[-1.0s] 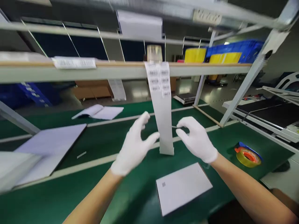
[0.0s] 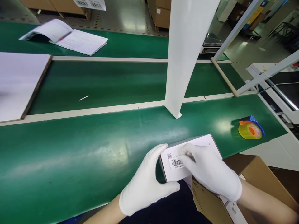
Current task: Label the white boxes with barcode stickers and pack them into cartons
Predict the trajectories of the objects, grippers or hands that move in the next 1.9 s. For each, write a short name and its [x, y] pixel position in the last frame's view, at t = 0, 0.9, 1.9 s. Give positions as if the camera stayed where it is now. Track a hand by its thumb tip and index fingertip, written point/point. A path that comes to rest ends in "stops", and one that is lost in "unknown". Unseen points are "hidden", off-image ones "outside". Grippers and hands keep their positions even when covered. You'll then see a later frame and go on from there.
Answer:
left hand: [172, 184]/[163, 146] [173, 184]/[165, 146] [173, 171]/[166, 146]
right hand: [187, 157]/[192, 164] [188, 156]/[190, 164] [170, 199]/[177, 152]

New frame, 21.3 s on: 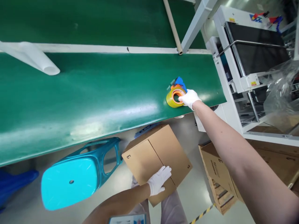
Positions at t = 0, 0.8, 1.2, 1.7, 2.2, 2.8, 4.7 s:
brown cardboard carton: [157, 162] [156, 158] [153, 157] [153, 156] [153, 156] [153, 153] hidden
left hand: [167, 189]/[172, 174] [161, 182]/[166, 172] [143, 140]/[146, 144] [150, 143]/[150, 146] [145, 135]/[144, 135] [147, 134]/[146, 134] unknown

